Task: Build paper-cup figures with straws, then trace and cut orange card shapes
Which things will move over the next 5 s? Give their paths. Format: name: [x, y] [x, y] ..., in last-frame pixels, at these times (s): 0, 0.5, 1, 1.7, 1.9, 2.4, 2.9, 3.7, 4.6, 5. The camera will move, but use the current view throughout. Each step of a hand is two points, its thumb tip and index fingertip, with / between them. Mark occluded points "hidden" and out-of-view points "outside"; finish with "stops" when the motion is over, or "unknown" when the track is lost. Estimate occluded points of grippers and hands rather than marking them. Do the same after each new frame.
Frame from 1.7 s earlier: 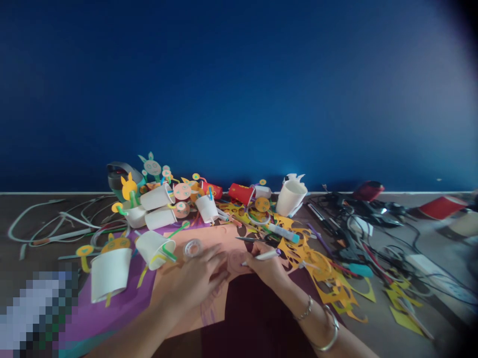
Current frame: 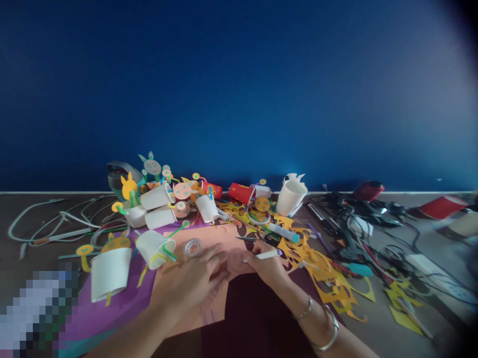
white marker with purple end: [264, 256] [262, 257] [261, 258] [260, 257] [260, 257] [273, 248] [268, 252] stops
right hand: [248, 253]/[257, 259] [247, 253]/[255, 260] [244, 257]/[252, 262] [245, 257]/[252, 262] [244, 257]/[252, 262] [254, 240]/[262, 248] [250, 244]/[258, 253] [249, 246]/[257, 254] [252, 248]/[260, 255] [253, 250]/[260, 257]

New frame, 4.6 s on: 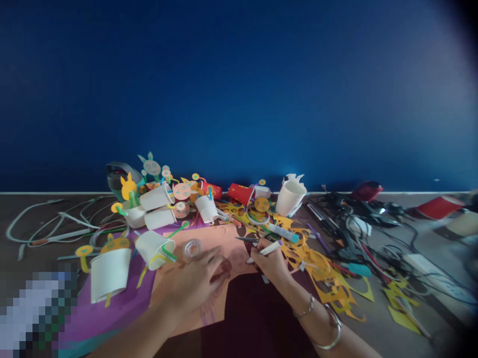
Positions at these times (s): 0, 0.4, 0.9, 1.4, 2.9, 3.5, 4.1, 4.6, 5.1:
white marker with purple end: [266, 251] [266, 252] [264, 252] [257, 257] [257, 258] [266, 250] [270, 244] [263, 245] [256, 245]
left hand: [224, 274]/[227, 260] [224, 273]/[226, 261] [223, 272]/[227, 261] [224, 272]/[226, 260] [224, 273]/[227, 258] [224, 273]/[226, 263] [221, 268]/[227, 265] [219, 268]/[223, 248] [220, 268]/[228, 268]
right hand: [252, 249]/[259, 256] [252, 251]/[260, 257] [249, 248]/[257, 257] [243, 255]/[251, 261] [242, 256]/[252, 263] [251, 243]/[259, 253] [259, 236]/[262, 244] unknown

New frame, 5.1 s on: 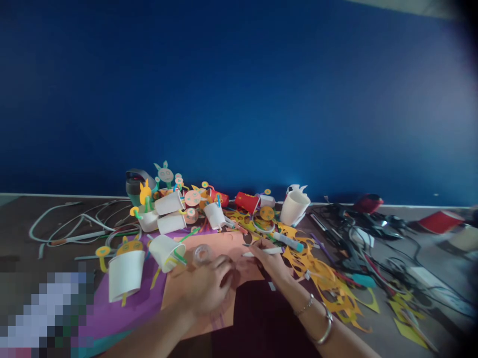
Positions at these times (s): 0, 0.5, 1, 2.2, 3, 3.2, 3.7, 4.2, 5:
white marker with purple end: [264, 252] [264, 254] [262, 254] [260, 255] [261, 254] [274, 253] [275, 251] [268, 254] [268, 253]
right hand: [250, 243]/[256, 253] [250, 249]/[257, 258] [249, 249]/[256, 258] [247, 250]/[254, 259] [249, 247]/[255, 256] [259, 244]/[266, 256] [261, 241]/[264, 248] [255, 249]/[261, 259] [256, 248]/[262, 257]

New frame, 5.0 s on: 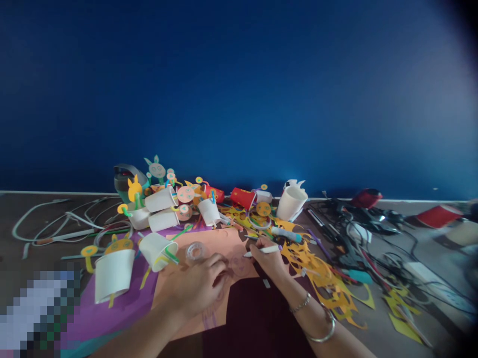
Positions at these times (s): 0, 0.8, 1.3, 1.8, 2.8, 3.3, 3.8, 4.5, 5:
white marker with purple end: [264, 251] [266, 250] [266, 250] [269, 248] [245, 291] [263, 240] [252, 259] stops
black-handled scissors: hidden hidden hidden hidden [264, 242] hidden hidden [274, 236] [278, 235]
left hand: [223, 272]/[231, 270] [225, 272]/[231, 272] [224, 272]/[231, 269] [224, 272]/[231, 268] [224, 292]/[234, 251] [213, 260]/[222, 236] [202, 313]/[214, 299] [195, 322]/[202, 330] [199, 320]/[201, 331]
right hand: [251, 245]/[257, 255] [253, 246]/[258, 255] [254, 246]/[258, 254] [256, 240]/[261, 251] [227, 285]/[232, 288] [250, 239]/[248, 238] [281, 240]/[266, 233] [287, 239]/[272, 227] [276, 243]/[267, 231]

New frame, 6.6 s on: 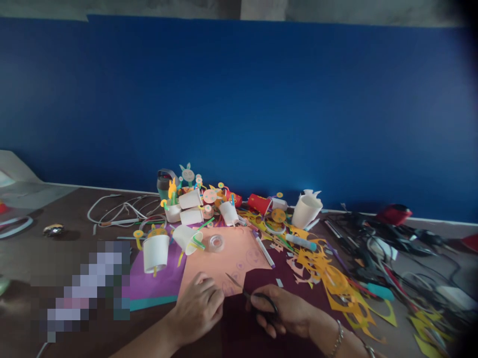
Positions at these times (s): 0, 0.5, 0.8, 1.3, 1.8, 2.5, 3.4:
black-handled scissors: [254, 297] [251, 294] [251, 288] [250, 275] [248, 271] [245, 270] [256, 325]
right hand: [251, 296]/[250, 310] [246, 297]/[249, 309] [252, 292]/[251, 302] [258, 280]/[254, 285] [259, 274]/[252, 279] [254, 273]/[251, 277] [253, 333]/[258, 344]

